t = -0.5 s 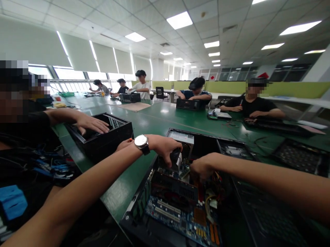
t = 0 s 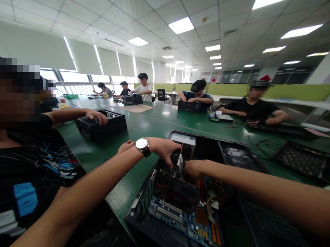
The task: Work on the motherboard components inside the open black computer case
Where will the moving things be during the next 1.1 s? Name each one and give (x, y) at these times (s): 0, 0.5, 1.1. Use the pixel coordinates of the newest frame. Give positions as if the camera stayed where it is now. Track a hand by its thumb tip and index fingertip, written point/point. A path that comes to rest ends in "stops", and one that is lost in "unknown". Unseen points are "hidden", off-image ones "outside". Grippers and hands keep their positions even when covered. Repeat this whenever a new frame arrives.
black CPU cooler fan: (176, 159) (178, 160) (181, 170)
left hand: (170, 170)/(180, 153) (172, 168)/(181, 154) (191, 180)/(195, 165)
right hand: (184, 181)/(185, 177) (184, 180)/(184, 176) (298, 192)/(282, 194)

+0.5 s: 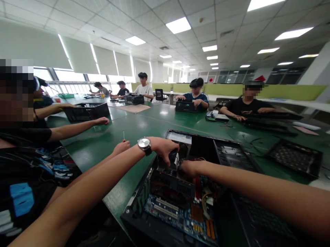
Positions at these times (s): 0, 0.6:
black CPU cooler fan: (174, 158) (177, 169)
left hand: (167, 167)/(177, 153) (186, 178)/(191, 163)
right hand: (180, 178)/(180, 174) (280, 185)/(267, 188)

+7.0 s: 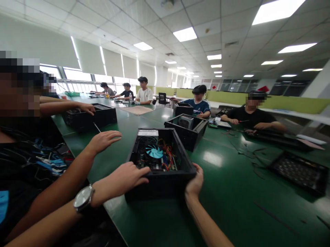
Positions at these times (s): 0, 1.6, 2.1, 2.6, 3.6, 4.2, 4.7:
black computer case with teal fan: (159, 163) (111, 141) stops
black computer case with dark blue fan: (187, 130) (187, 130) (187, 130) (187, 130) (216, 223) (152, 151) (146, 145)
round dark blue CPU cooler fan: hidden (197, 204) (195, 179) (200, 186) (146, 140) stops
left hand: (147, 178)/(147, 173) (197, 217)/(220, 205) (190, 198)/(224, 183) (190, 203)/(223, 188) unknown

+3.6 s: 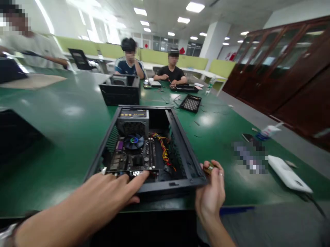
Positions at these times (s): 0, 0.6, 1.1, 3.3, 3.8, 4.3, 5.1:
black computer case with dark blue fan: (146, 151) (67, 126) (56, 122) outside stops
black computer case with black fan and green RAM: (122, 91) (122, 91) (121, 90) (164, 157) (164, 157) (146, 134) outside
round black CPU cooler with blue label: hidden hidden hidden (146, 141) (144, 146) (120, 128) hidden
small square CPU chip: (209, 168) hidden hidden hidden hidden hidden (144, 107)
right hand: (217, 166)/(215, 163) (120, 113)/(120, 113) (120, 96)/(124, 93) (164, 134)/(157, 137) unknown

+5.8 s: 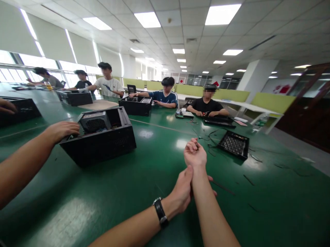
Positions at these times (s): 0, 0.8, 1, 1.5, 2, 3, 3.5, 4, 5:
large black computer case with blue motherboard: (136, 106) (136, 106) (136, 106) (136, 106) (136, 106) (136, 106) (136, 106) (136, 106) (149, 122)
small square CPU chip: (195, 145) (196, 143) (195, 145) hidden hidden (184, 145) (181, 145) (161, 155) hidden
left hand: (191, 164)/(203, 170) (182, 162)/(203, 171) (180, 162)/(202, 170) (206, 194)/(213, 175) (205, 178)/(199, 173) (183, 161)/(186, 165) (178, 168)/(195, 182) (155, 138)/(161, 146) (147, 122)/(146, 117)
right hand: (197, 138)/(199, 139) (197, 139)/(199, 136) (195, 140)/(197, 137) (201, 141)/(207, 137) (216, 140)/(220, 138) (190, 141)/(191, 141) (187, 142)/(186, 141) (167, 149)/(164, 148) unknown

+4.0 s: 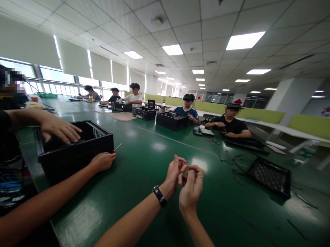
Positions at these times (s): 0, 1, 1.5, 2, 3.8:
large black computer case with blue motherboard: (172, 120) (171, 138) (176, 165) (169, 207) (175, 208)
left hand: (179, 154)/(184, 164) (168, 136)/(168, 132) (179, 180)/(174, 172) (156, 195)/(167, 179) outside

